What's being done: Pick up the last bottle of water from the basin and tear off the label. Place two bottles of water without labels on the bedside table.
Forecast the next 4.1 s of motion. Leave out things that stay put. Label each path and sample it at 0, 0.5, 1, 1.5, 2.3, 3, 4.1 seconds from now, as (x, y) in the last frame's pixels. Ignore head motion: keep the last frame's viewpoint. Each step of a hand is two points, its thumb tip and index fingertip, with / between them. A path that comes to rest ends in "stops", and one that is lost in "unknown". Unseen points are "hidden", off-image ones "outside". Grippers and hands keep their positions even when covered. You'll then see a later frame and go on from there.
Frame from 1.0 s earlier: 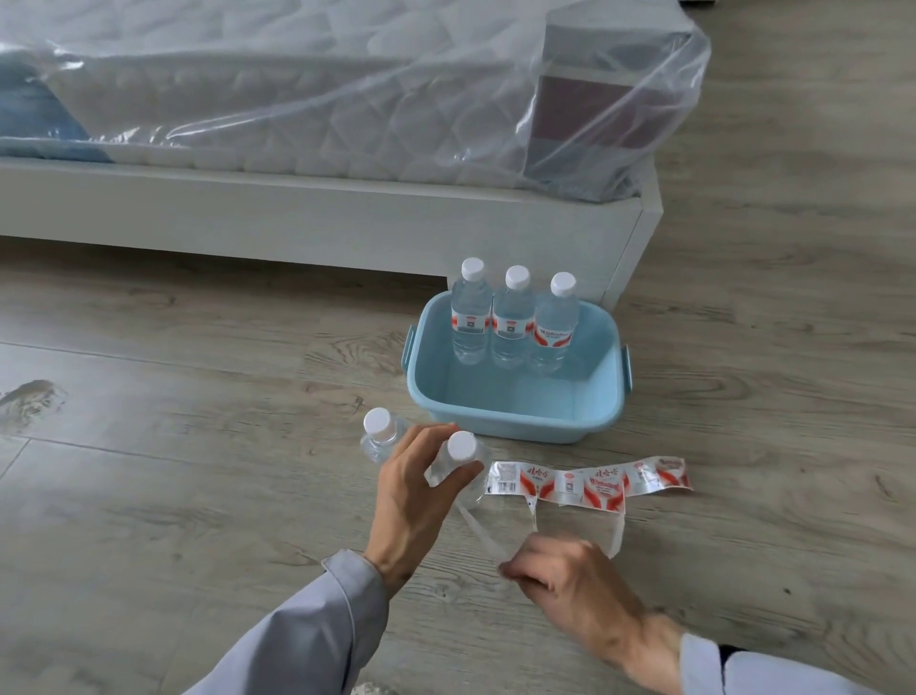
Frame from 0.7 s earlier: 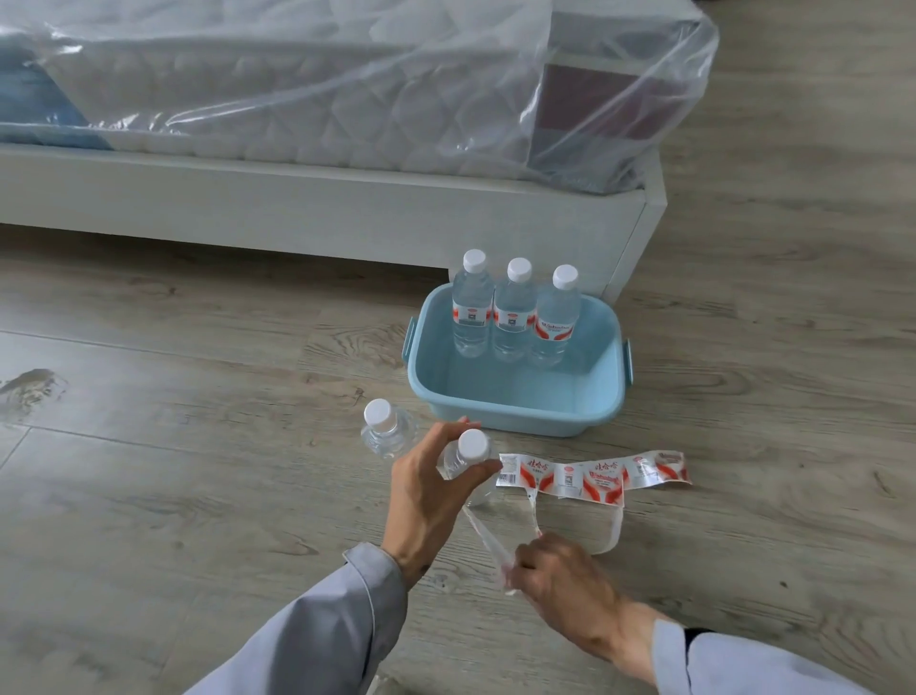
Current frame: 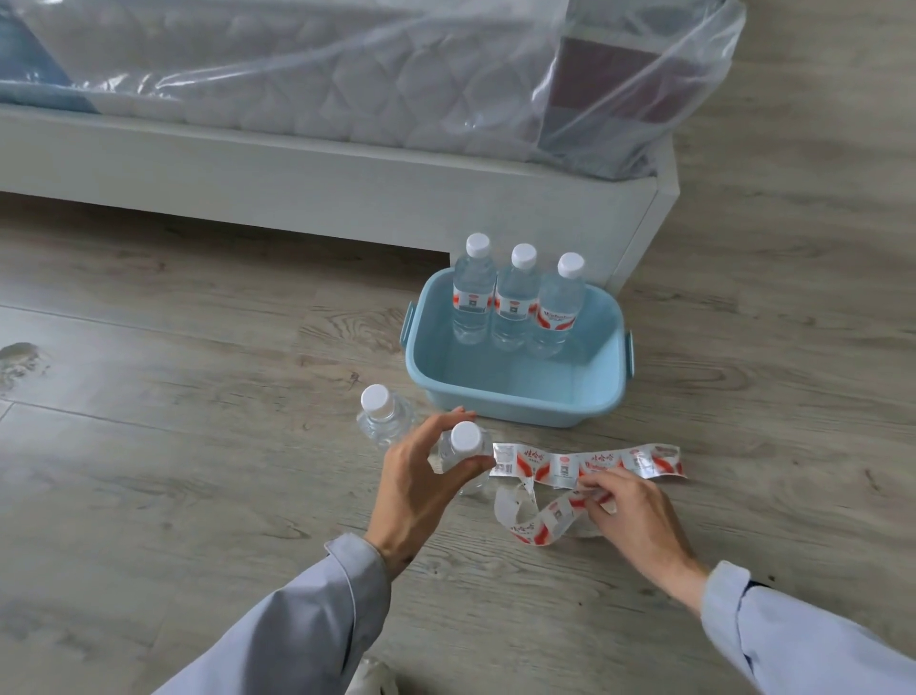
clear water bottle with white cap: (467, 457) (469, 459) (462, 459) (491, 349) hidden hidden outside
clear water bottle with white cap: (388, 421) (388, 421) (389, 430) (370, 361) hidden hidden outside
red and white plastic bottle label: (541, 524) (517, 526) (517, 526) (517, 526) hidden hidden hidden
left hand: (493, 461)/(475, 418) (435, 457)/(427, 428) (412, 447)/(377, 408) (400, 402)/(361, 351) unknown
right hand: (588, 509)/(578, 482) (527, 503)/(530, 451) (455, 492)/(469, 423) (472, 406)/(496, 348) unknown

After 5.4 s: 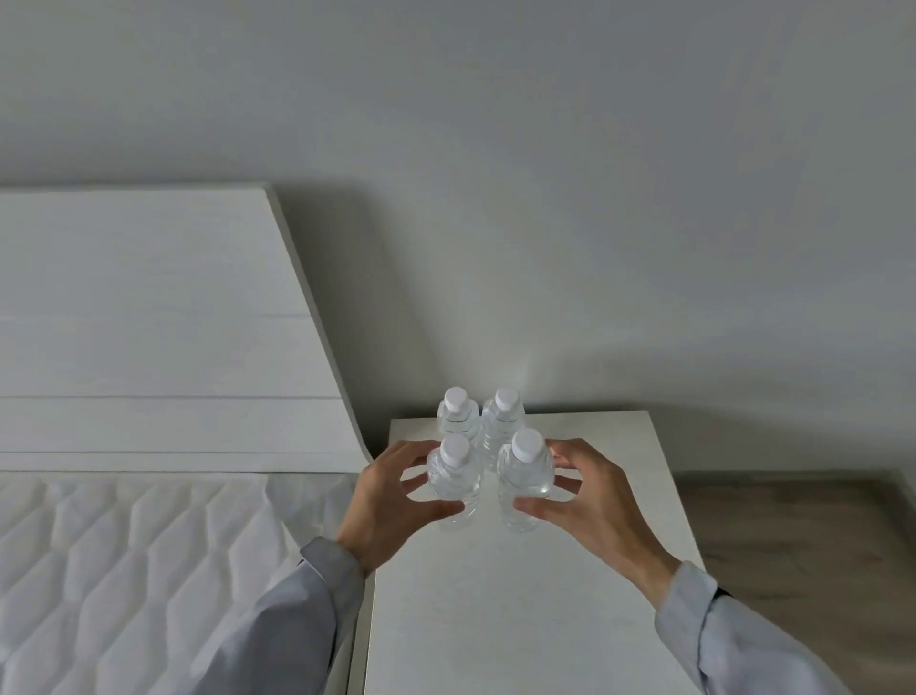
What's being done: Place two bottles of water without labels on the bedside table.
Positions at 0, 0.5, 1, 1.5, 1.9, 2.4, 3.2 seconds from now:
clear water bottle with white cap: (525, 480) (509, 483) (503, 480) (503, 470) stops
right hand: (514, 510)/(531, 455) (500, 508)/(515, 461) (494, 502)/(509, 449) (492, 491)/(509, 443) stops

